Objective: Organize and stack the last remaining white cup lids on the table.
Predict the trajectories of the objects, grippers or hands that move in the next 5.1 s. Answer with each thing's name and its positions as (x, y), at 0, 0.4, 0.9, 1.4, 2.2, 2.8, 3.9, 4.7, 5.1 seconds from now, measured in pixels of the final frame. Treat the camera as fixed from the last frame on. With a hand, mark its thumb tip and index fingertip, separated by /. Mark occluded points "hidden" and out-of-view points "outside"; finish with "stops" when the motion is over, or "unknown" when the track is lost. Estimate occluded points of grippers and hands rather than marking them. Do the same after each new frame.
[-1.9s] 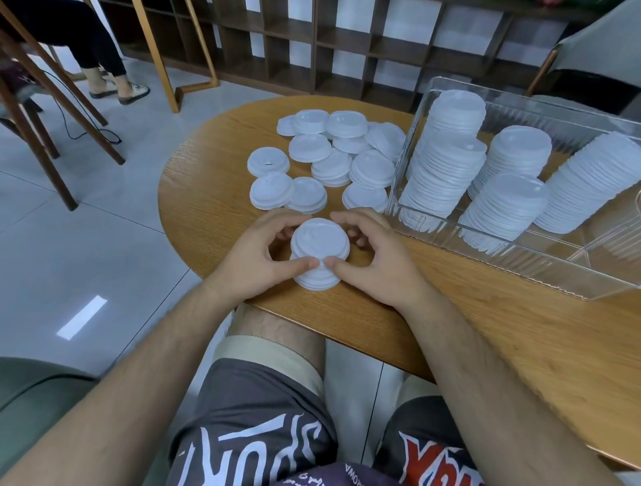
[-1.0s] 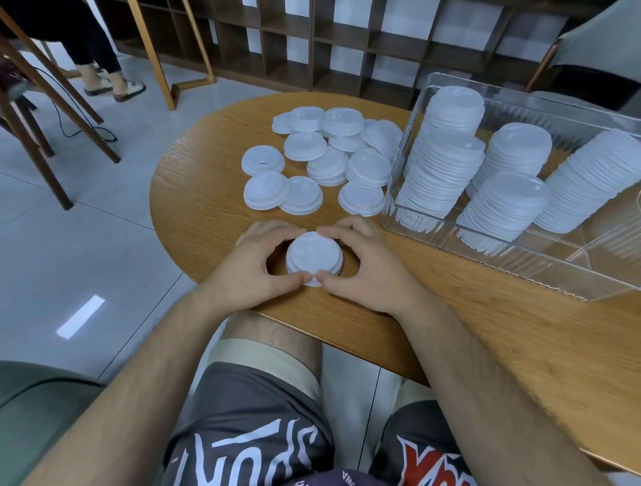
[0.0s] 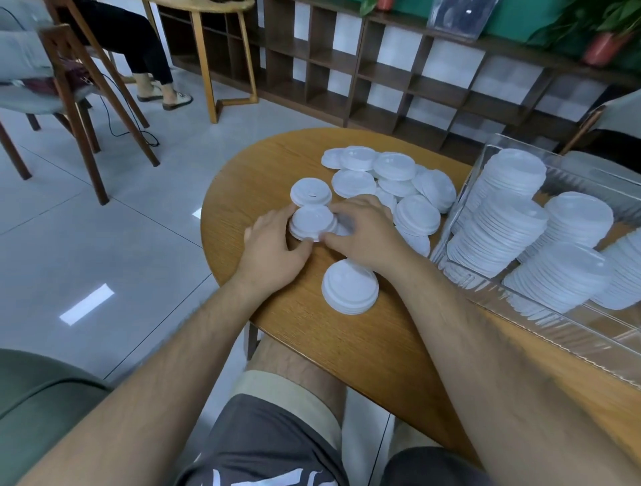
small stack of white cup lids: (312, 222) (342, 234) (357, 263) (355, 280) (355, 277) (355, 277) hidden hidden hidden
small stack of white cup lids: (344, 226) (344, 226) (344, 226) (344, 226) (345, 231) (348, 228) (352, 279) (360, 280) (360, 280)
small stack of white cup lids: (418, 243) (418, 243) (418, 243) (418, 243) (418, 243) (418, 243) (418, 243) (419, 243) (380, 247)
left hand: (312, 238)/(307, 210) (336, 254)/(327, 213) (351, 276)/(350, 242) (354, 294)/(356, 254) (344, 236)/(346, 233) (340, 246)/(331, 218) (350, 297)/(351, 260) (393, 239)/(410, 238) (360, 224)/(363, 236)
right hand: (322, 234)/(325, 214) (354, 253)/(359, 217) (364, 284)/(369, 242) (362, 302)/(358, 254) (369, 250)/(365, 226) (376, 251)/(377, 222) (364, 298)/(368, 264) (391, 261)/(409, 245) (385, 263)/(386, 245)

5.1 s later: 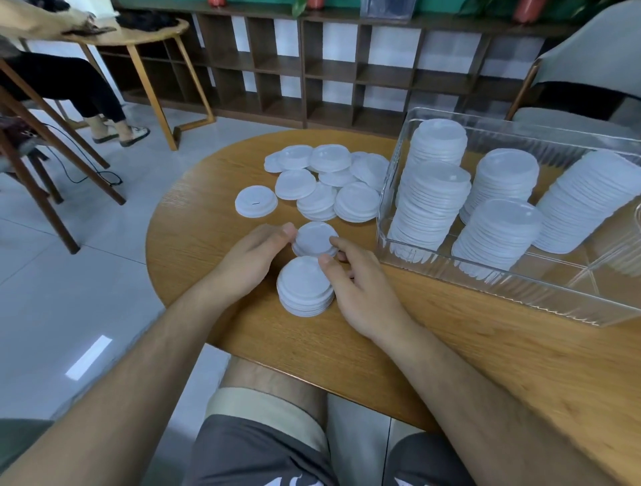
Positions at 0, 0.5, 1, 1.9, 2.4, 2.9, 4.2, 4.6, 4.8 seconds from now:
small stack of white cup lids: (316, 240) (311, 236) (305, 248) (306, 278) (304, 276) (304, 276) hidden hidden hidden
small stack of white cup lids: (358, 200) (358, 200) (358, 200) (358, 200) (358, 200) (342, 198) (306, 273) (305, 276) (301, 272)
left hand: (292, 222)/(304, 233) (288, 239)/(305, 229) (302, 265)/(291, 230) (302, 293)/(299, 260) (333, 204)/(335, 183) (327, 207)/(328, 186) (299, 285)/(295, 249) (300, 291)/(297, 255) (278, 255)/(275, 231)
right hand: (324, 256)/(328, 237) (331, 245)/(323, 228) (320, 262)/(324, 228) (317, 287)/(315, 254) (318, 226)/(356, 198) (332, 228)/(354, 203) (309, 288)/(307, 248) (311, 285)/(306, 254) (297, 246)/(296, 222)

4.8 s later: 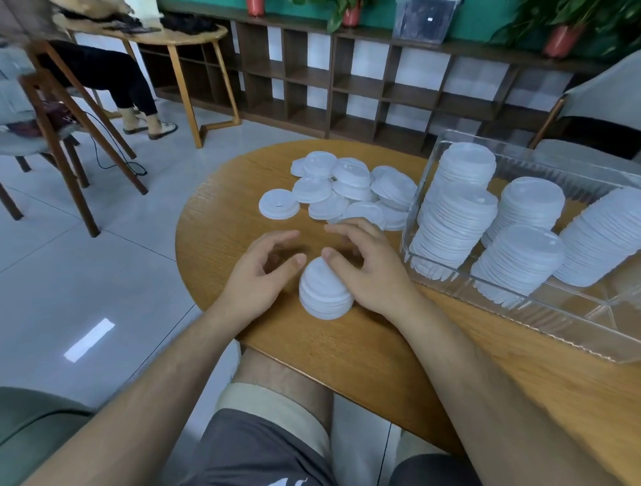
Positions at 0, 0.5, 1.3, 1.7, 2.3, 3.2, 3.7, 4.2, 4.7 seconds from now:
white cup lids with dark slot: (278, 203) (273, 202) (267, 217) (315, 243) (330, 270) (328, 273) (328, 273) (328, 273) hidden
small stack of white cup lids: (363, 213) (363, 213) (363, 213) (363, 213) (363, 213) (363, 213) (366, 213) (338, 212) (334, 248)
left hand: (304, 256)/(303, 233) (282, 211)/(263, 190) (272, 230)/(252, 201) (308, 254)/(301, 223) (324, 282)/(322, 245) (341, 228)/(341, 212) (357, 229)/(354, 209) (340, 231)/(328, 197) (332, 263)/(324, 219)
right hand: (324, 250)/(323, 227) (281, 206)/(276, 188) (268, 225)/(268, 200) (320, 251)/(328, 222) (332, 286)/(332, 240) (344, 240)/(368, 216) (350, 233)/(373, 213) (345, 242)/(355, 211) (339, 264)/(342, 223)

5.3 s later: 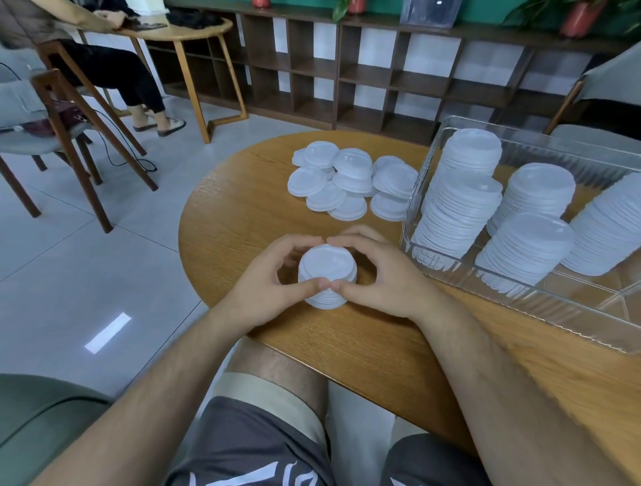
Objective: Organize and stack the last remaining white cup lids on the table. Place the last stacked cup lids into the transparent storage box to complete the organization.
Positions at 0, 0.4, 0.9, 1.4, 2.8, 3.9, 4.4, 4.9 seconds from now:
tall stack of white cup lids: (327, 281) (327, 276) (337, 283) (532, 204) (568, 153) (567, 214) (555, 226) (540, 230)
left hand: (326, 283)/(322, 245) (323, 305)/(305, 235) (337, 320)/(322, 242) (534, 251)/(537, 165) (564, 155)/(561, 139) (564, 236)/(538, 202) (564, 228)/(537, 210) (559, 195)/(550, 176)
right hand: (332, 283)/(327, 242) (336, 291)/(333, 234) (344, 310)/(348, 250) (534, 245)/(560, 158) (570, 166)/(583, 129) (567, 234)/(581, 188) (561, 238)/(562, 212) (566, 198)/(552, 173)

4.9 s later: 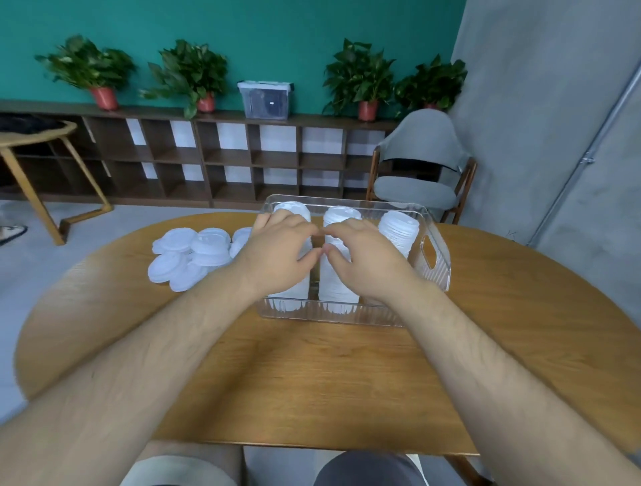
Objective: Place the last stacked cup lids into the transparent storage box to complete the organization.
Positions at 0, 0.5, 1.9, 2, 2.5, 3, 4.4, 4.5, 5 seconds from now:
small stack of white cup lids: (166, 267) (166, 267) (157, 293) (155, 306) (167, 337) (172, 345) (183, 343) stops
small stack of white cup lids: (187, 276) (187, 276) (191, 277) (192, 279) (201, 302) (180, 312) (181, 332) stops
small stack of white cup lids: (209, 280) (209, 280) (209, 280) (209, 280) (209, 280) (209, 280) (205, 279) (207, 279) (190, 291)
left hand: (324, 242)/(322, 230) (188, 313)/(191, 295) (168, 301)/(140, 281) (169, 317)/(141, 293) (176, 351)/(162, 316) (166, 334)/(155, 299) (190, 281)/(198, 282) (189, 282)/(201, 281) (179, 301)/(175, 284)
right hand: (328, 243)/(322, 228) (204, 310)/(204, 292) (182, 289)/(197, 280) (183, 291)/(200, 279) (194, 314)/(209, 296) (175, 325)/(188, 304) (198, 288)/(210, 274) (201, 289)/(213, 272) (200, 297)/(203, 281)

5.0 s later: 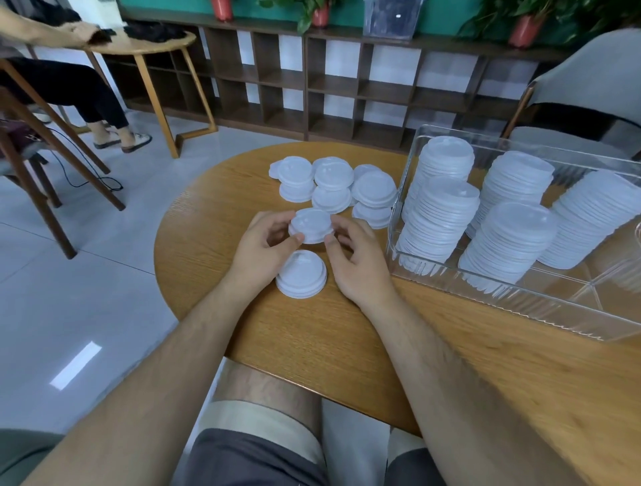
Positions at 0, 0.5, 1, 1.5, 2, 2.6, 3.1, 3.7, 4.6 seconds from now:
small stack of white cup lids: (311, 225) (303, 263) (300, 269) (298, 268) (299, 268) (299, 268) (299, 268) (299, 268) hidden
small stack of white cup lids: (294, 170) (294, 170) (294, 170) (294, 170) (294, 170) (294, 167) (294, 185) (284, 207) (298, 268)
left hand: (305, 236)/(301, 216) (300, 274)/(293, 241) (296, 285)/(293, 251) (293, 284)/(288, 251) (294, 267)/(290, 242) (303, 179)/(286, 148) (304, 198)/(293, 169) (300, 228)/(280, 187) (304, 283)/(291, 247)
right hand: (327, 236)/(329, 218) (310, 276)/(315, 247) (306, 287)/(311, 255) (307, 284)/(309, 256) (310, 259)/(311, 240) (307, 178)/(318, 157) (311, 192)/(322, 172) (304, 215)/(301, 191) (311, 278)/(313, 254)

